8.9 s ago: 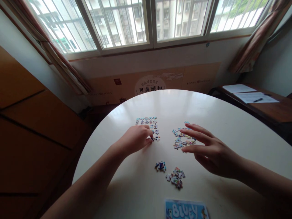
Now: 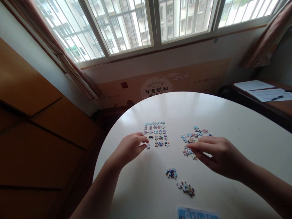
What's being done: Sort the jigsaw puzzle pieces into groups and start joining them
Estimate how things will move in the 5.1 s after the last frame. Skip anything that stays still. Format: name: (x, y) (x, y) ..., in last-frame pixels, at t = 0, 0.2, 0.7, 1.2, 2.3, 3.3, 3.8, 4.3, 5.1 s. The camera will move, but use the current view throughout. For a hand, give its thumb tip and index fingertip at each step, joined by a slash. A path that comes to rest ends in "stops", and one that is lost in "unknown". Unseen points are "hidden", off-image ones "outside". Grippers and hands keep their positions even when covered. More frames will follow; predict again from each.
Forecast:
pale lavender puzzle piece: (148, 147) (148, 147) (153, 144) stops
dark blue and white puzzle piece: (172, 173) (172, 173) (172, 173) (172, 173) (174, 169) (174, 169) (178, 161) stops
left hand: (145, 145)/(149, 146) (147, 149)/(149, 149) (150, 145)/(153, 145) (169, 169)/(169, 161) (170, 171)/(170, 170) (163, 170)/(171, 170) (166, 167)/(176, 165) (172, 165)/(177, 165) (174, 182)/(182, 188)
right hand: (195, 150)/(188, 150) (194, 151)/(188, 151) (193, 155)/(187, 155) (191, 183)/(187, 181) (180, 175)/(178, 172) (191, 171)/(182, 178) (192, 163)/(184, 169) (194, 184)/(192, 187) (197, 181)/(196, 185)

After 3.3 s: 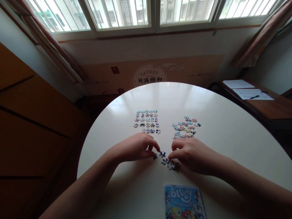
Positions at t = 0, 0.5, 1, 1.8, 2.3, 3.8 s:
navy puzzle piece: hidden hidden hidden (174, 165) (174, 167) (180, 175)
dark blue and white puzzle piece: (162, 154) (167, 147) stops
left hand: (153, 155)/(160, 155) (155, 153)/(165, 151) (161, 151)/(166, 150) (162, 166)/(169, 170) (165, 169)/(167, 173) (128, 137)/(133, 138)
right hand: (178, 155)/(169, 162) (180, 148)/(172, 154) (180, 166)/(178, 169) (183, 164)/(181, 167) (187, 161)/(186, 165) (180, 152)/(182, 158)

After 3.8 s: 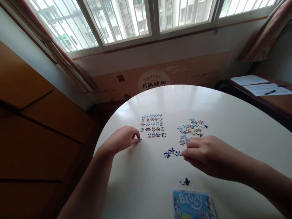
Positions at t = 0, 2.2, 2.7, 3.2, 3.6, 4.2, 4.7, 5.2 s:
pale multicolored puzzle piece: (139, 140) hidden hidden hidden hidden hidden (141, 134) (141, 134)
pile of colorful puzzle pieces: (191, 130) (191, 130) (191, 130) (191, 130) (191, 130) (185, 135) (179, 160) (184, 156)
left hand: (135, 141)/(139, 142) (161, 143)/(151, 146) (163, 145)/(152, 148) (167, 143)/(157, 148) (170, 143)/(160, 148) (173, 145)/(163, 149) (172, 151)/(163, 158) (163, 146)/(160, 151)

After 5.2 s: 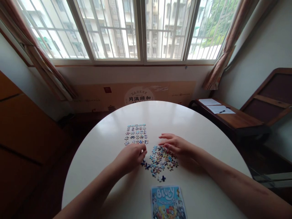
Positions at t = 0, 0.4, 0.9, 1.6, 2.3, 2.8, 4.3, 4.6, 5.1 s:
light blue puzzle piece: hidden (161, 138) (163, 125) (159, 123) stops
pink and blue puzzle piece: hidden hidden hidden hidden hidden (164, 143) (163, 123) stops
left hand: (146, 151)/(143, 156) (147, 153)/(148, 157) (152, 156)/(151, 156) (154, 154)/(149, 161) (155, 153)/(148, 162) stops
right hand: (165, 146)/(158, 146) (164, 138)/(161, 139) (165, 125)/(163, 127) (161, 124)/(159, 123) (162, 134)/(161, 133) (167, 145)/(164, 145) (164, 124)/(162, 125) (164, 123)/(163, 124) (165, 121)/(166, 125)

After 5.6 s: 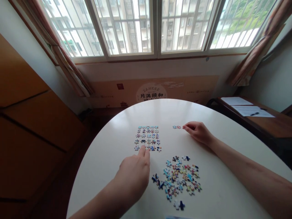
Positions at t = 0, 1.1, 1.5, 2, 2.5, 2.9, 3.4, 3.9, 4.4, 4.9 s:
navy and white puzzle piece: (186, 158) (186, 158) (186, 158) (186, 158) (186, 158) (186, 158) (186, 158) (189, 138) (187, 125) (186, 125)
left hand: (145, 165)/(148, 152) (141, 173)/(150, 158) (142, 173)/(151, 156) (148, 170)/(155, 154) (156, 168)/(163, 160) (154, 171)/(162, 166) (150, 168)/(154, 171) (145, 179)/(147, 184) (145, 181)/(149, 185) (145, 181)/(150, 185)
right hand: (184, 127)/(183, 131) (183, 128)/(183, 132) (183, 128)/(183, 132) (183, 128)/(183, 131) (183, 128)/(183, 131) (183, 128)/(183, 132) (184, 150)/(191, 150) (191, 139)/(190, 139) (190, 126)/(186, 123) (189, 127)/(185, 128)

